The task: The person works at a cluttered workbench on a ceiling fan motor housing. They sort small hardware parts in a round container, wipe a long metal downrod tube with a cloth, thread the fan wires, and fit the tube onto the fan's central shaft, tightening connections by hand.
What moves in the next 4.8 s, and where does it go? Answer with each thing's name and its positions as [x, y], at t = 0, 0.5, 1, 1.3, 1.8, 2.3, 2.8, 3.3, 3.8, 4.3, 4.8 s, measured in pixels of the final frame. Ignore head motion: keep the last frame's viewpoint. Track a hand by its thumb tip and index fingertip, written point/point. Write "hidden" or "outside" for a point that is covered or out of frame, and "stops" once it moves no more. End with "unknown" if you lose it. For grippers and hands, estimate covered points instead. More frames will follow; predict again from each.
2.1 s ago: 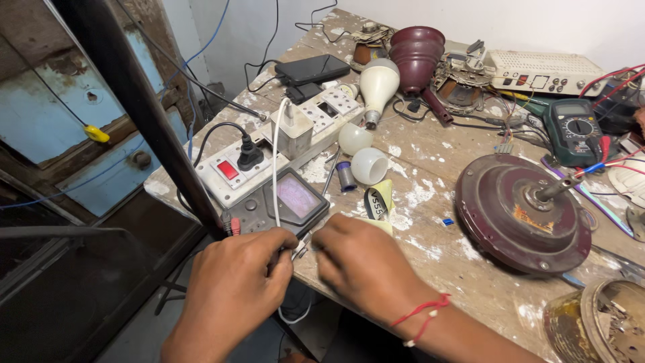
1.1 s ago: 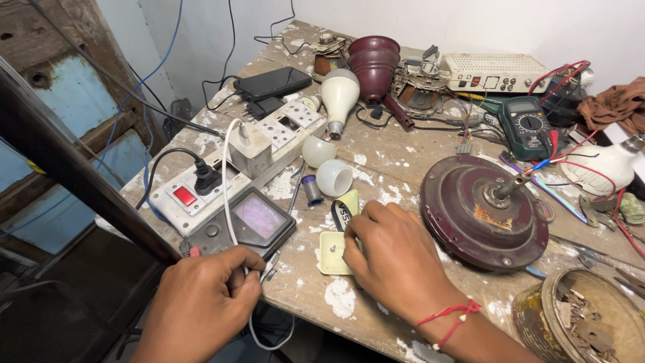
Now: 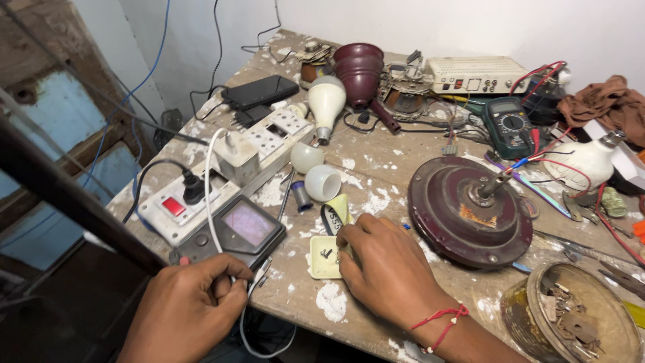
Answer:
white charging cable: [219, 247] [213, 249] [212, 250] [203, 253] [206, 251] [208, 252] [227, 252] stops
left hand: [235, 294]/[240, 282] [218, 296]/[223, 290] [215, 294]/[222, 289] [208, 298]/[214, 285] [211, 298]/[212, 284] [213, 300]/[218, 285] [290, 290]/[275, 292] [306, 271]/[296, 259] [304, 265]/[300, 250] [406, 227]/[389, 215] [445, 191]/[421, 183]
right hand: [345, 257]/[348, 245] [259, 301]/[264, 288] [303, 271]/[313, 257] [258, 295]/[264, 284] [231, 297]/[243, 289] [289, 264]/[294, 258] [332, 244]/[333, 240] [346, 249]/[344, 239] [322, 263]/[329, 256] [496, 234]/[500, 232] [494, 235]/[481, 231]

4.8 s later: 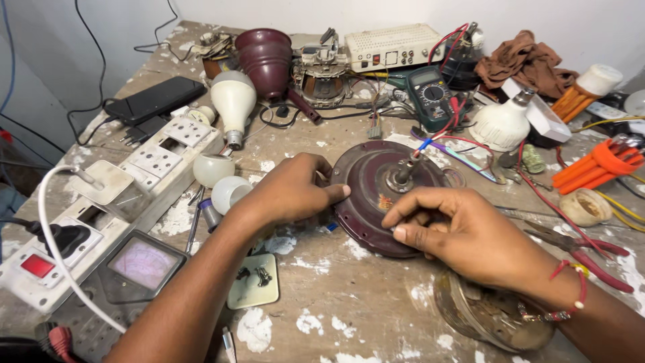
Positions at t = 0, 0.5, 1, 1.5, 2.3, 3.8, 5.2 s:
small screw: [391, 229] [357, 229] [358, 233] hidden hidden hidden hidden
left hand: [347, 192]/[328, 184] [338, 194]/[314, 185] [337, 198]/[313, 189] [336, 200]/[310, 191] [286, 138]/[276, 139] [287, 136]/[290, 147] [331, 201]/[315, 192]
right hand: [398, 234]/[388, 230] [364, 234]/[360, 222] [363, 242]/[362, 224] [361, 246]/[363, 228] [227, 292]/[230, 282] [242, 282]/[249, 279] [361, 247]/[363, 234]

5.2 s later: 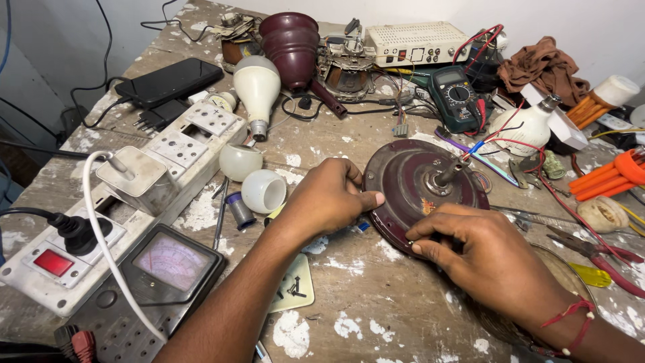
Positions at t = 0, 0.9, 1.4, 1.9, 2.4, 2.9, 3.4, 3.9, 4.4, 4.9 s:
round tin of small hardware parts: [549, 292] [549, 292] [549, 292] [549, 292] [550, 304] [589, 275] [585, 268] [594, 268] stops
small square metal plate: hidden hidden hidden hidden [482, 267] [482, 267] [482, 267] [517, 264] [609, 279] outside
small screw: [410, 243] [396, 248] hidden hidden hidden hidden hidden hidden hidden hidden
left hand: [382, 202]/[359, 191] [378, 205]/[353, 193] [361, 198]/[345, 175] [391, 250]/[371, 228] [572, 307]/[524, 310] [597, 254]/[557, 251] [589, 243]/[585, 216] [594, 250]/[588, 222] [591, 251]/[584, 224] [596, 259]/[589, 226]
right hand: [419, 252]/[418, 238] [402, 257]/[407, 240] [292, 279]/[293, 269] [506, 321]/[502, 282] [598, 298]/[593, 299] outside [626, 240]/[625, 229] [604, 271]/[615, 255] outside [603, 284]/[610, 252]

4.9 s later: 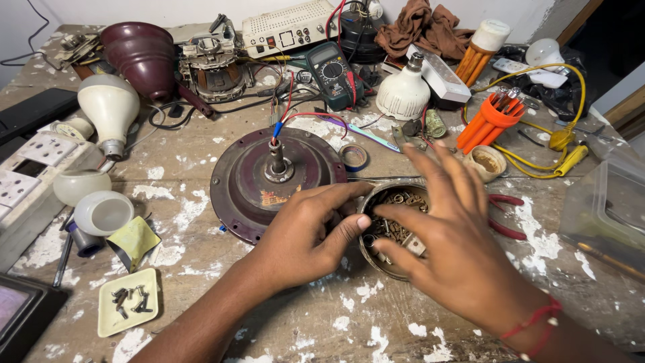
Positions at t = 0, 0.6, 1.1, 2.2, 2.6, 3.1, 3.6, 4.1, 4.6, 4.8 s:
cream plastic peg: hidden hidden hidden [381, 214] [403, 240] [417, 240] [398, 234] stops
right hand: [379, 246]/[380, 211] [426, 249]/[422, 218] [414, 251]/[404, 245] [398, 230]/[387, 201] [433, 256]/[394, 232] [430, 231]/[413, 207] [416, 227]/[390, 211] [426, 224]/[394, 216] [403, 226]/[379, 207] [402, 240]/[369, 213]

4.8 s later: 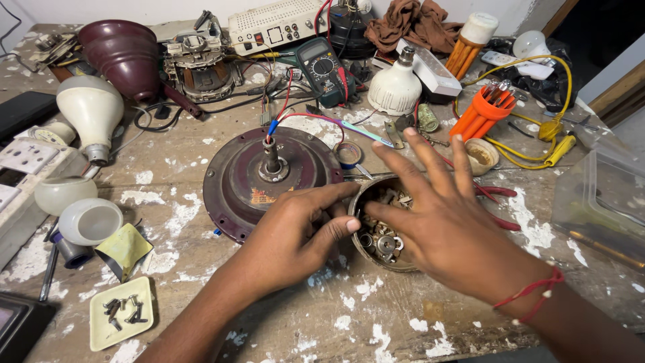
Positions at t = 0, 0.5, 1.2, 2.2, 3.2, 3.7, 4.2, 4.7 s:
round tin of small hardware parts: [395, 223] [400, 224] [396, 223] [387, 210] [382, 212] stops
small screw: hidden hidden hidden [400, 218] [176, 249] [171, 248] hidden hidden
left hand: [357, 226]/[353, 188] [362, 227]/[359, 189] [363, 230]/[359, 190] [340, 223]/[346, 189] [187, 184]/[171, 187] [178, 191]/[171, 186] stops
right hand: [402, 237]/[369, 212] [421, 228]/[398, 217] [384, 235]/[377, 219] [403, 228]/[412, 214] [191, 254]/[183, 243] [180, 255]/[174, 242] [179, 256]/[182, 238] [168, 257]/[187, 238]

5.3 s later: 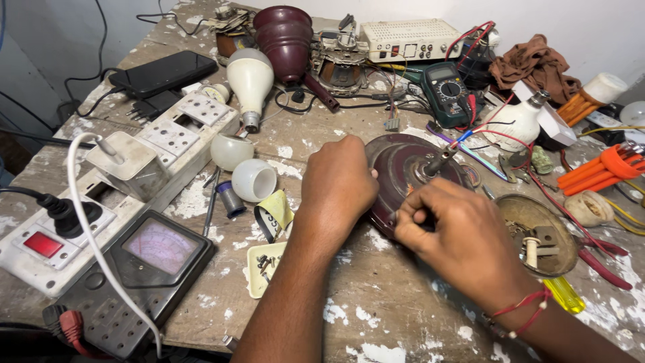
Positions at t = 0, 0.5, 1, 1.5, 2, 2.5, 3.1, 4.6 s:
left hand: [376, 174]/[359, 169] [377, 175]/[356, 167] [377, 170]/[364, 169] [453, 161]/[431, 134] [558, 212]/[551, 193] [558, 230]/[551, 212] [547, 228]/[536, 213] [555, 233]/[547, 212]
right hand: [402, 226]/[411, 219] [353, 305]/[354, 277] [452, 252]/[453, 244] [610, 293]/[609, 273] [575, 358]/[571, 341] outside/[580, 349] outside [600, 229]/[601, 199]

